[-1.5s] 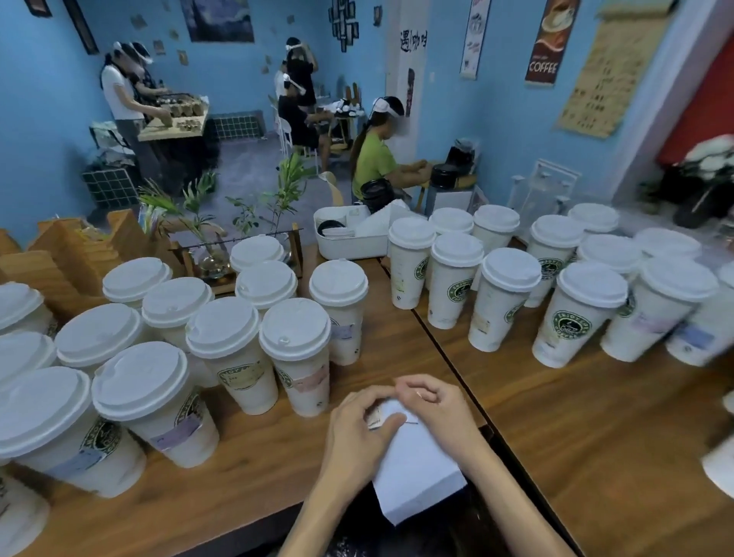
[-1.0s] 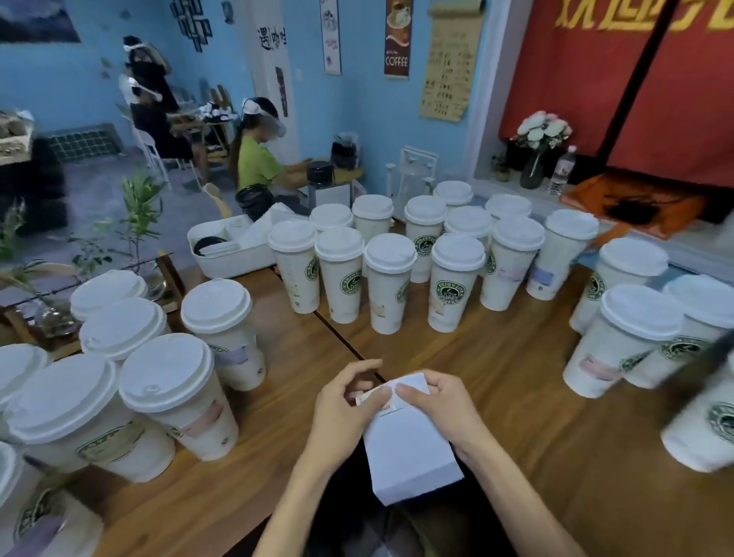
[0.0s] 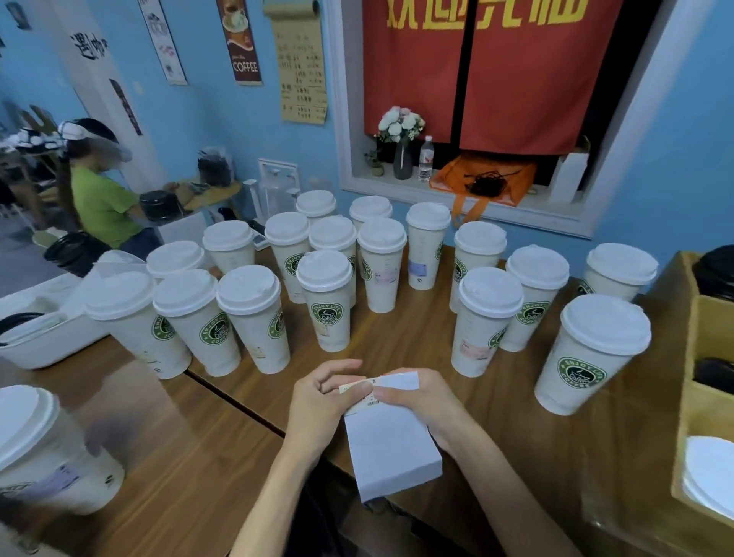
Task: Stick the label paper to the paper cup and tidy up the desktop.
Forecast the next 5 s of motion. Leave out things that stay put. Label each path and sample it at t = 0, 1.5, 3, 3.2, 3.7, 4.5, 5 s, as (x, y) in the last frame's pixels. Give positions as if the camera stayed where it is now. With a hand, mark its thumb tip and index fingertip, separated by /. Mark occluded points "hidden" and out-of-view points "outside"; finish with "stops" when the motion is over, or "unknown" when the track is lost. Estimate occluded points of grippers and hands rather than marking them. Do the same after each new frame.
white label backing sheet: (390, 436) (524, 503) (530, 499) (531, 501) (533, 492) (521, 495) (524, 474)
small cream label sticker: (361, 394) (521, 434) (524, 430) (523, 431) (519, 425) (522, 423) (537, 415)
left hand: (371, 382)/(362, 365) (531, 459)/(518, 433) (533, 451)/(532, 448) (529, 448)/(531, 451) (517, 441)/(522, 441) (523, 425)/(521, 423) (530, 427)/(530, 424)
right hand: (370, 392)/(377, 385) (550, 438)/(531, 438) (541, 442)/(533, 444) (542, 448)/(531, 452) (547, 444)/(536, 445) (543, 440)/(539, 436) (531, 445)/(524, 426)

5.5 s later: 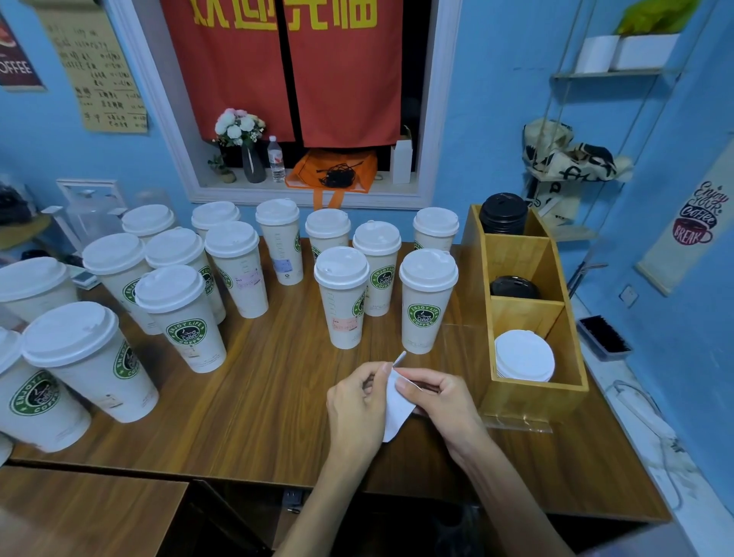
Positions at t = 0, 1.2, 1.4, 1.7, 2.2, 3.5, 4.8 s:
white label backing sheet: (397, 405) (394, 421) (390, 425) (384, 433) (348, 426) (338, 425) (338, 425)
small cream label sticker: (398, 361) (378, 373) (364, 374) (333, 365) (330, 372) (402, 364) (419, 346)
white plastic cup lid: (429, 270) (429, 270) (429, 270) (429, 270) (429, 270) (429, 270) (431, 253)
left hand: (383, 366)/(392, 367) (366, 362)/(373, 370) (347, 360)/(358, 369) (316, 356)/(328, 368) (316, 372)/(318, 391) (393, 360)/(390, 358) (406, 343)/(402, 337)
right hand: (398, 382)/(392, 371) (410, 375)/(405, 373) (414, 381)/(408, 378) (393, 380)/(385, 378) (350, 369)/(349, 370) (404, 365)/(409, 345) (402, 359)/(428, 325)

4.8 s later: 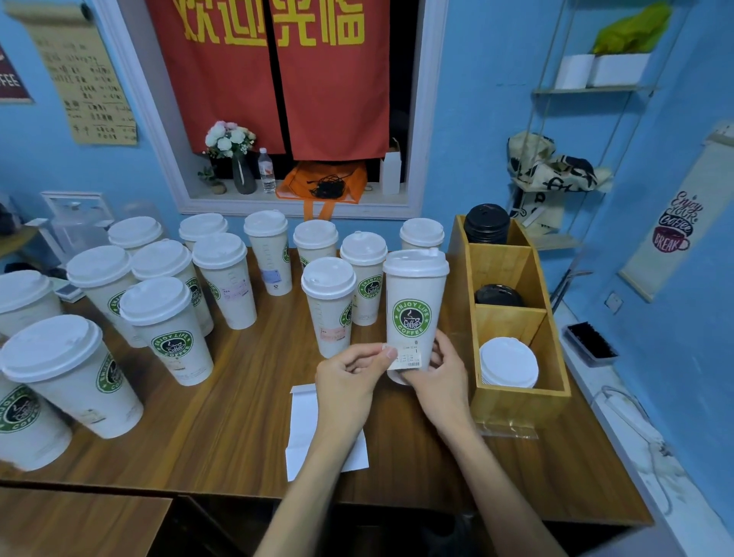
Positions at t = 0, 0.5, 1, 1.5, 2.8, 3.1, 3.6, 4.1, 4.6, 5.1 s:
small cream label sticker: (405, 355) (412, 341) (409, 341) (408, 344) (404, 367) (412, 369) (379, 365) (378, 373) (399, 373) (395, 381)
white paper cup with green logo: (412, 319) (407, 324) (404, 323) (405, 327) (402, 353) (409, 357) (376, 357) (371, 364) (388, 363) (383, 371)
white plastic cup lid: (416, 263) (409, 265) (405, 265) (405, 270) hidden hidden (411, 343) (404, 341) (403, 274) (384, 300)
left hand: (392, 352)/(388, 346) (408, 336)/(398, 334) (405, 338)/(392, 332) (408, 342)/(384, 324) (405, 366)/(378, 329) (399, 368)/(382, 331) (363, 365)/(346, 334) (361, 372)/(344, 341) (393, 370)/(361, 329) (399, 365)/(350, 318)
right hand: (389, 369)/(414, 334) (386, 370)/(413, 336) (386, 368)/(416, 335) (385, 372)/(418, 337) (411, 364)/(429, 321) (427, 357)/(435, 322) (397, 335)/(414, 305) (383, 353)/(400, 312) (387, 272)/(424, 257) (365, 308)/(394, 262)

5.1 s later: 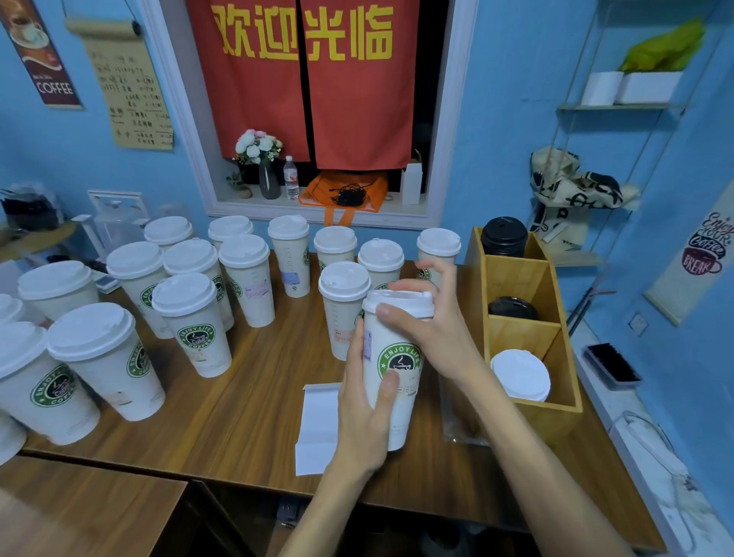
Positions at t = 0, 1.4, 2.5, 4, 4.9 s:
white label backing sheet: (321, 430) (321, 430) (321, 430) (321, 430) (339, 435)
small cream label sticker: (405, 382) hidden hidden (19, 524) (19, 524)
white paper cup with green logo: (393, 372) (188, 392) outside outside outside
white plastic cup lid: (398, 303) (172, 324) outside outside outside
left hand: (409, 367)/(365, 320) (222, 392)/(158, 371) (5, 541)/outside (55, 519)/outside (324, 400)/(312, 376)
right hand: (379, 310)/(409, 268) (165, 368)/(198, 286) outside (65, 492)/(76, 387) (324, 402)/(318, 376)

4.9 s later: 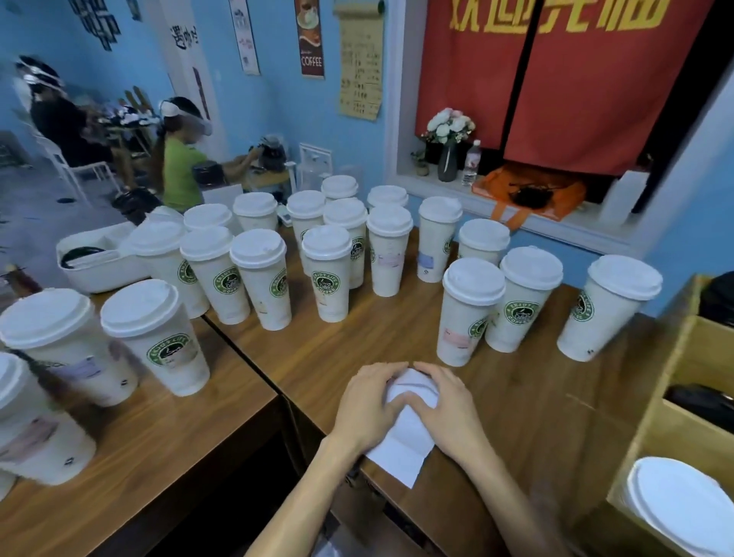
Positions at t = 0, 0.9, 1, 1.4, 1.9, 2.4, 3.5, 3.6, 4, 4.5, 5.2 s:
white label backing sheet: (405, 431) (303, 360) (294, 361) (197, 426) outside hidden hidden hidden hidden hidden hidden
left hand: (408, 389)/(406, 362) (311, 349)/(313, 337) (303, 352)/(296, 332) (208, 378)/(205, 361) outside unknown
right hand: (407, 392)/(412, 365) (313, 413)/(315, 398) (328, 359)/(344, 355) (239, 365)/(227, 370) outside unknown

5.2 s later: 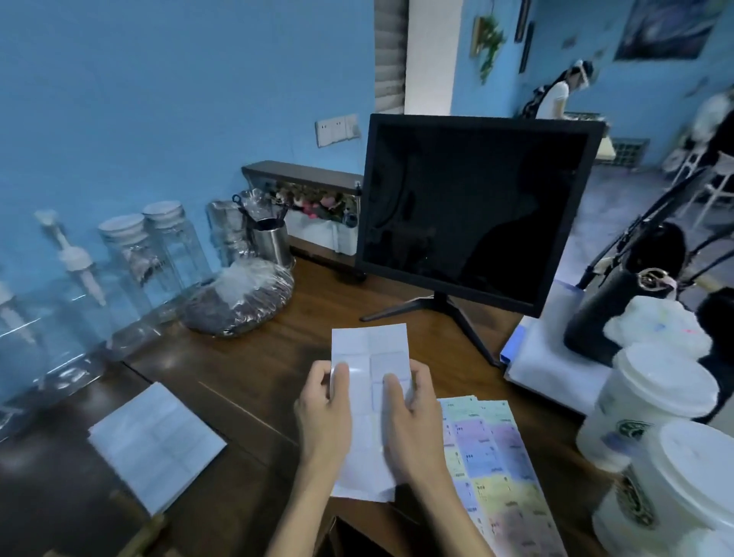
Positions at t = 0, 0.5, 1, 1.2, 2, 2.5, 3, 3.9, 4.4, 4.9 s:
white label backing sheet: (368, 411) (384, 402) (369, 428) (363, 429) (360, 432) (361, 436) (367, 422) (391, 417) (391, 406) (396, 416)
stack of empty white backing sheets: (382, 461) (382, 461) (372, 460) (369, 460) (355, 460) (353, 443) (354, 428) (347, 417) (356, 403) (358, 406)
left hand: (343, 365)/(347, 382) (363, 363)/(358, 375) (345, 384)/(337, 393) (339, 388)/(332, 400) (344, 406)/(315, 377) (353, 409)/(332, 381) (352, 392)/(352, 386) (338, 374)/(345, 375) (372, 399)/(376, 384) (373, 369)/(378, 376)
right hand: (392, 374)/(393, 367) (399, 377)/(410, 369) (376, 398)/(398, 382) (372, 401)/(395, 386) (370, 412)/(390, 409) (367, 414)/(386, 400) (372, 396)/(368, 389) (399, 398)/(392, 393) (405, 385)/(404, 373) (403, 388)/(401, 383)

